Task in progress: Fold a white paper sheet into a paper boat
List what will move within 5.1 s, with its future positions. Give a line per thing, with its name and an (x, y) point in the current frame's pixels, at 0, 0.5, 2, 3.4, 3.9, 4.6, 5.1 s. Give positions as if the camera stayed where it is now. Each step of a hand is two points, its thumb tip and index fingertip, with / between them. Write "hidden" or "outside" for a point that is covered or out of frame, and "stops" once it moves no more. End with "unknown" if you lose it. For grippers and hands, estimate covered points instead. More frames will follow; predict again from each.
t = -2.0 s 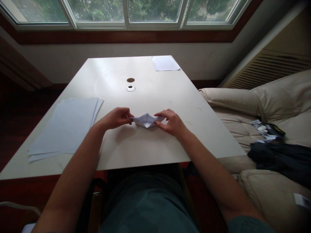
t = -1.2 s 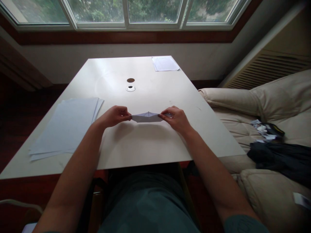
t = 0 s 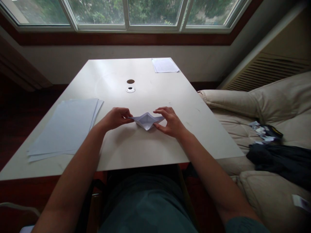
white paper boat: (147, 121) (147, 122) (184, 110) (192, 105) stops
white paper sheet: (67, 126) (67, 126) (67, 126) (67, 126) (67, 126) (77, 122) (79, 122)
left hand: (135, 121)/(131, 120) (136, 120)/(134, 119) (177, 98)/(179, 96) (164, 92)/(164, 90) (95, 106)/(96, 104) (95, 126)/(79, 119) (95, 123)/(98, 127)
right hand: (156, 124)/(153, 113) (159, 125)/(155, 111) (194, 116)/(194, 113) (197, 114)/(201, 107) (131, 121)/(128, 113) (105, 124)/(102, 115) (107, 114)/(109, 107)

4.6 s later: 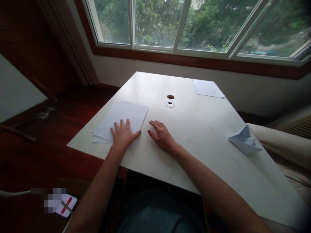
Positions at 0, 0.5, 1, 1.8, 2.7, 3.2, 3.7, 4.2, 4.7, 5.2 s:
white paper sheet: (122, 121) (127, 122) (161, 133) (179, 138) (177, 139) (178, 141) (175, 140) (176, 133) (178, 135) (178, 133)
left hand: (140, 130)/(127, 120) (144, 129)/(143, 132) (163, 125)/(158, 123) (170, 122)/(166, 120) (170, 125)/(167, 121) (166, 126)/(165, 123) (171, 124)/(167, 122) (170, 120)/(163, 117) (169, 122)/(167, 120) (168, 122)/(166, 122)
right hand: (150, 132)/(148, 122) (156, 124)/(157, 117) (180, 126)/(186, 116) (204, 134)/(209, 124) (202, 136)/(206, 126) (204, 137)/(205, 127) (200, 135)/(212, 124) (199, 134)/(206, 124) (203, 134)/(201, 135) (205, 132)/(202, 133)

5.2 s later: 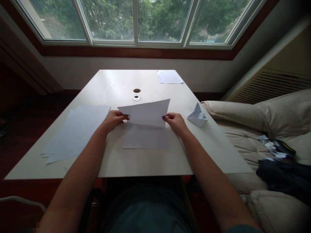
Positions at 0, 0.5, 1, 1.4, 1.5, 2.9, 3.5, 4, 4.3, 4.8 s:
white paper sheet: (145, 124) (146, 129) (146, 126) (146, 131) (146, 131) (145, 135) stops
left hand: (129, 117)/(129, 117) (124, 115)/(129, 115) (124, 116)/(127, 116) (130, 119)/(130, 117) (130, 120)/(130, 117) (135, 134)/(138, 121) stops
right hand: (164, 118)/(163, 119) (168, 112)/(166, 117) (167, 113)/(164, 117) (166, 120)/(162, 118) (166, 118)/(162, 118) (157, 122)/(158, 119) (157, 125)/(152, 121) (157, 125)/(153, 120) unknown

